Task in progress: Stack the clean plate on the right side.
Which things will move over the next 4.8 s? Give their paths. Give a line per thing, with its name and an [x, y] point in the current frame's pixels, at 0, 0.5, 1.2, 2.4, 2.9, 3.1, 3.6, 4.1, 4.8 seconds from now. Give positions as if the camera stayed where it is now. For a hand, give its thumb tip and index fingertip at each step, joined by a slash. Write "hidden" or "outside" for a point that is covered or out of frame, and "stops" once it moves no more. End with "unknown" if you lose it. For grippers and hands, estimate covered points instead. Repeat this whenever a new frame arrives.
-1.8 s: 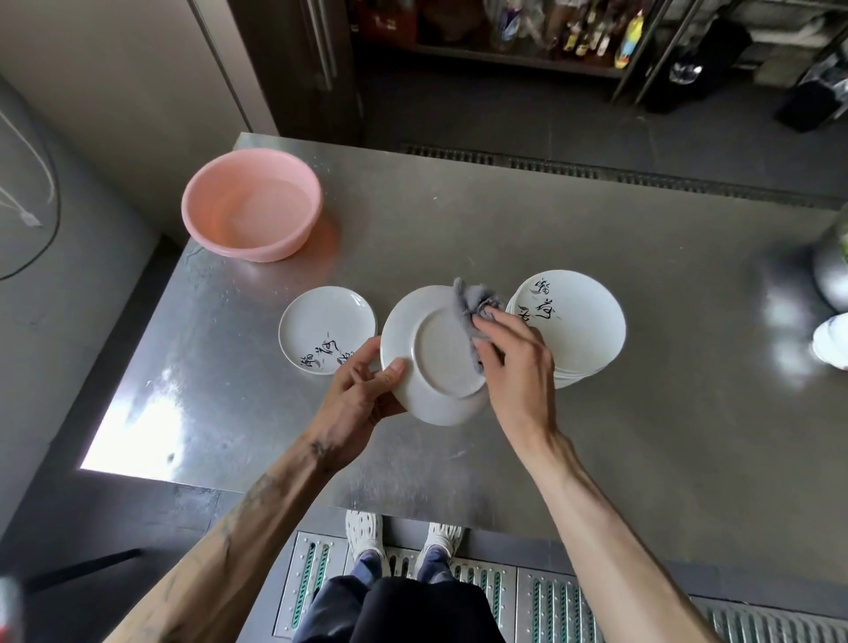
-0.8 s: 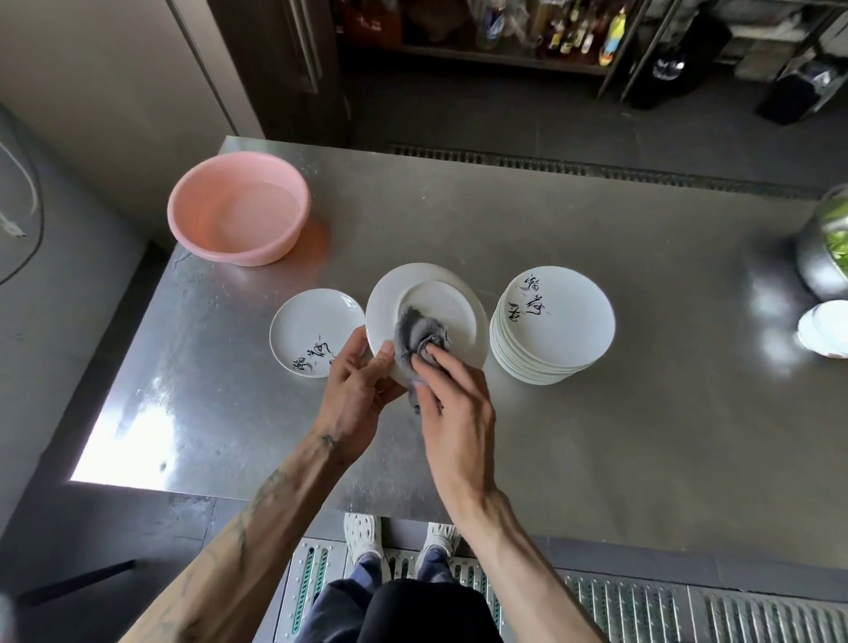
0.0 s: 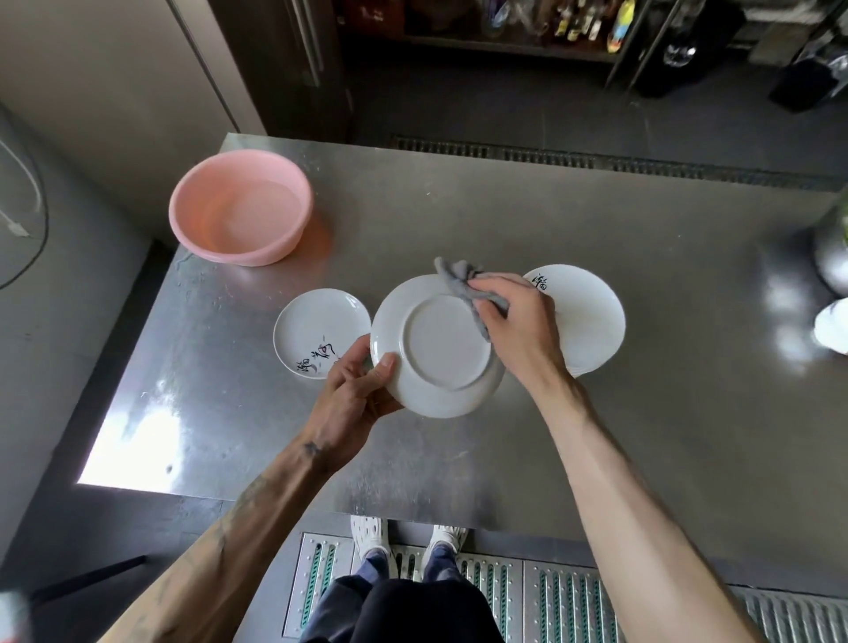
gray cloth: [466, 284] [397, 308] [420, 342] [585, 316] [634, 313] [638, 317] [614, 322] [448, 337] [440, 360]
white plate with calligraphy: [437, 346] [446, 353] [437, 341] [522, 319] [564, 309] stops
white plate with calligraphy: [321, 333] [321, 333] [321, 333] [321, 333] [321, 333] [321, 333] [321, 333] [321, 333] [341, 325]
left hand: [397, 356]/[405, 335] [410, 361]/[418, 340] [402, 354]/[412, 337] [482, 341]/[490, 314] [547, 355]/[521, 282] [552, 357]/[532, 283] [547, 357]/[524, 292] [310, 365]/[285, 357] [301, 351]/[290, 323]
right hand: [487, 303]/[471, 283] [434, 337]/[410, 315] [434, 388]/[421, 359] [582, 320]/[589, 320] [622, 330]/[632, 315] [625, 336]/[635, 313] [614, 328]/[620, 307] [456, 339]/[450, 320] [447, 365]/[440, 346]

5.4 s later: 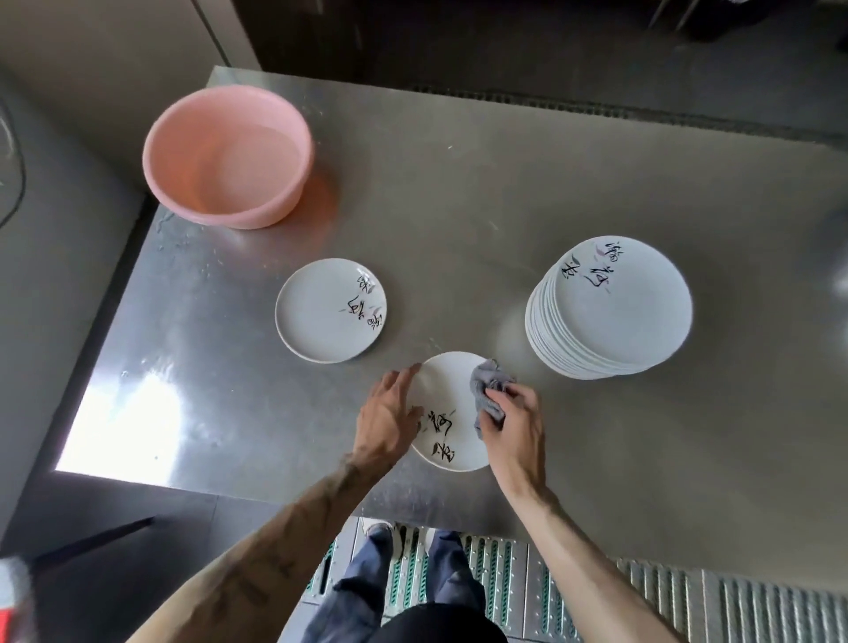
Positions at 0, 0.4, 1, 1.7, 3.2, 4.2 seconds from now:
gray cloth: [489, 388] [431, 370] [439, 389] [437, 366] [486, 381] [470, 359]
white plate with calligraphy: [456, 411] [467, 407] stops
left hand: [419, 414]/[418, 365] [441, 466]/[412, 370] [455, 459]/[416, 366] stops
right hand: [485, 416]/[486, 390] [434, 400]/[429, 372] [456, 412]/[444, 393] [451, 393]/[438, 376] [512, 403]/[487, 386] [505, 374]/[479, 367]

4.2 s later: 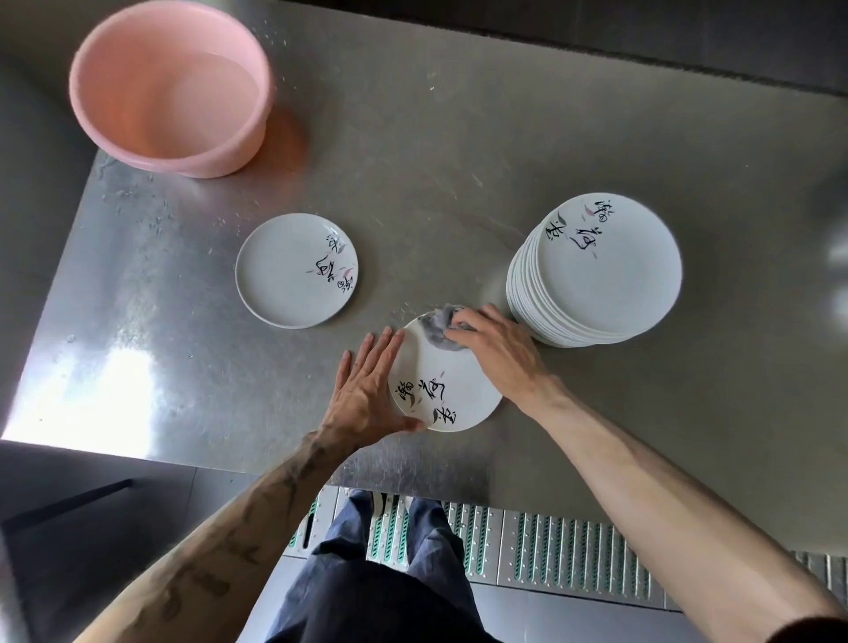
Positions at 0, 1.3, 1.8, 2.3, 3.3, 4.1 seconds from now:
gray cloth: [445, 326] [486, 376] [507, 413] [503, 290] [528, 329] [472, 285]
white plate with calligraphy: [445, 370] [453, 373] [458, 368] [467, 362] [449, 342] [454, 323]
left hand: [424, 427]/[394, 328] [426, 429]/[401, 332] [438, 415]/[456, 375] [435, 357]/[454, 353] [401, 347]/[415, 322] [403, 324]/[422, 295]
right hand: [481, 341]/[454, 335] [489, 411]/[483, 385] [507, 422]/[511, 399] [519, 322]/[512, 291] [527, 329]/[521, 331] [492, 324]/[481, 284]

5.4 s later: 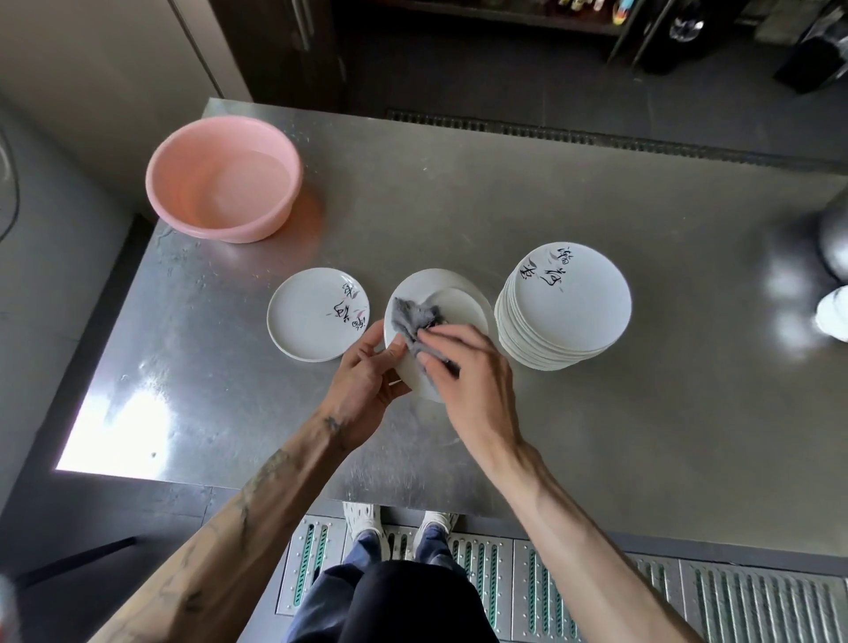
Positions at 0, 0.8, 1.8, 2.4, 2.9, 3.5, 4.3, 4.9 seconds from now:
gray cloth: [416, 323] [436, 328] [504, 314] [435, 281] [519, 348] [606, 328] [630, 342] [538, 359]
white plate with calligraphy: [440, 334] [425, 312] [448, 342] [450, 356] [470, 341] [542, 283] [579, 284] [572, 292]
left hand: [408, 337]/[422, 319] [398, 324]/[405, 304] [408, 348]/[421, 330] [416, 350]/[431, 338] [445, 358]/[457, 357] [502, 323]/[513, 297] [550, 331]/[532, 271] [466, 319]/[454, 293]
right hand: [424, 356]/[419, 329] [434, 357]/[435, 335] [507, 315]/[507, 298] [450, 298]/[445, 280] [522, 300]/[520, 329] [604, 303]/[619, 305] [627, 325]/[624, 323] [532, 356]/[535, 362]

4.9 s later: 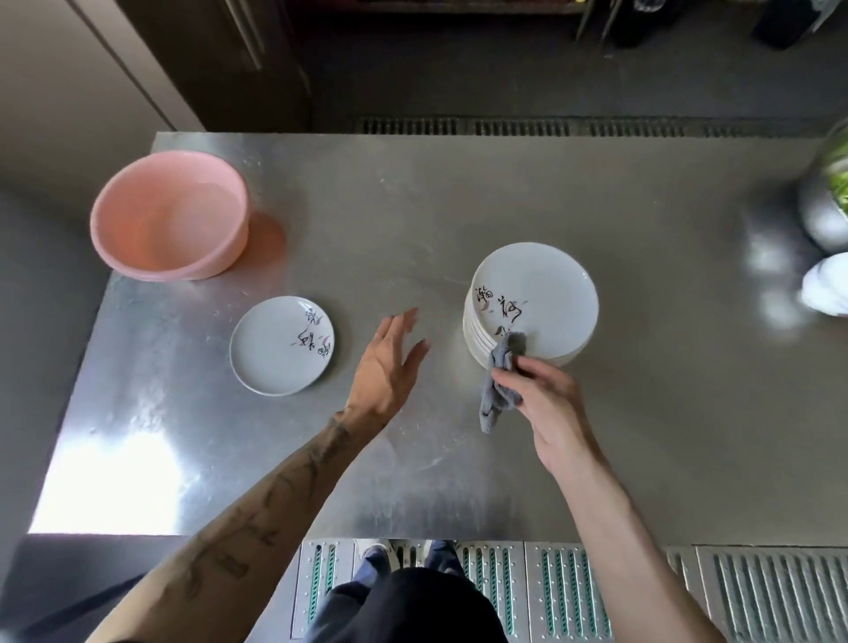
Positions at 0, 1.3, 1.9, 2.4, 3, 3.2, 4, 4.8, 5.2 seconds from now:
gray cloth: [501, 378] [417, 386] [434, 399] [385, 395] [418, 376] [427, 376] [440, 398] [389, 425] [404, 439]
white plate with calligraphy: [281, 346] [316, 348] [412, 412] [416, 412] [413, 416] [414, 416] [419, 419] stops
left hand: [427, 341]/[413, 314] [266, 378]/[258, 357] [363, 419]/[363, 387] [403, 457]/[364, 384] [401, 456]/[364, 383] [403, 458]/[366, 383] [403, 463]/[369, 385] stops
right hand: [494, 376]/[498, 381] [416, 386]/[413, 381] [429, 418]/[431, 399] [395, 429]/[383, 413] [425, 404]/[418, 383] [432, 405]/[426, 386] [452, 443]/[441, 422] [402, 448]/[389, 433] [414, 471]/[404, 456]

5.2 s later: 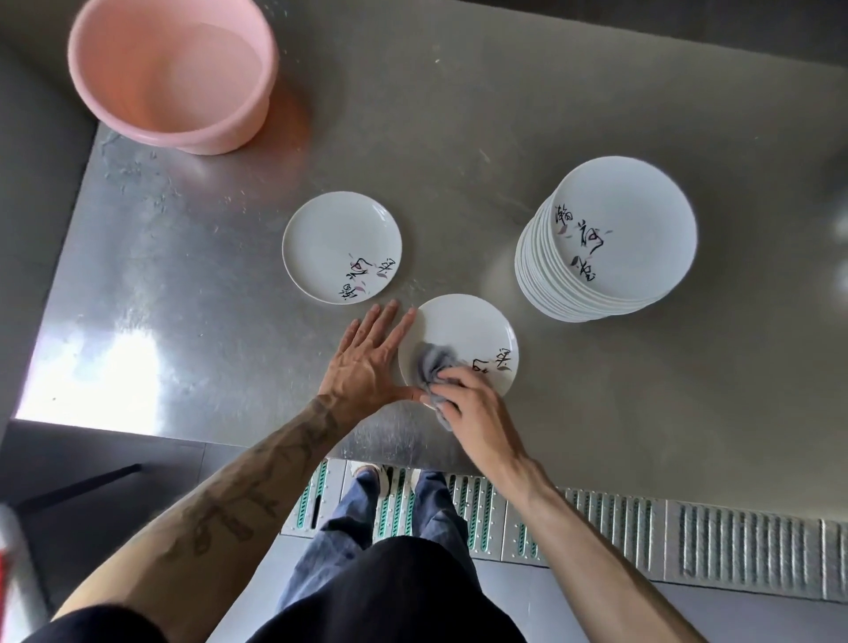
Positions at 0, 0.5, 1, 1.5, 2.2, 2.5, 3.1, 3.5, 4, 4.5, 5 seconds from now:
gray cloth: [436, 370] [444, 302] [487, 350] [462, 320] [486, 378] [504, 386] [504, 267] [481, 236] [539, 285] [499, 232] [457, 279]
white plate with calligraphy: [458, 353] [458, 355] [460, 357] [458, 357] [465, 355] [465, 355] [478, 348] [468, 334] [466, 318] [469, 302] [458, 276]
left hand: [434, 401]/[408, 308] [433, 400]/[411, 308] [432, 400]/[412, 308] [434, 401]/[411, 308] [451, 421]/[460, 345] [452, 405]/[461, 350] [465, 329]/[468, 330] [443, 321]/[447, 302] [418, 308]/[429, 284] [429, 291]/[440, 273] [407, 279]/[418, 266]
right hand: [444, 404]/[434, 388] [457, 341]/[444, 325] [495, 392]/[488, 369] [473, 359]/[462, 335] [485, 413]/[481, 386] [508, 417]/[505, 391] [513, 308]/[506, 277] [500, 301]/[481, 255] [542, 316]/[531, 281] [503, 303]/[492, 258] [469, 352]/[459, 306]

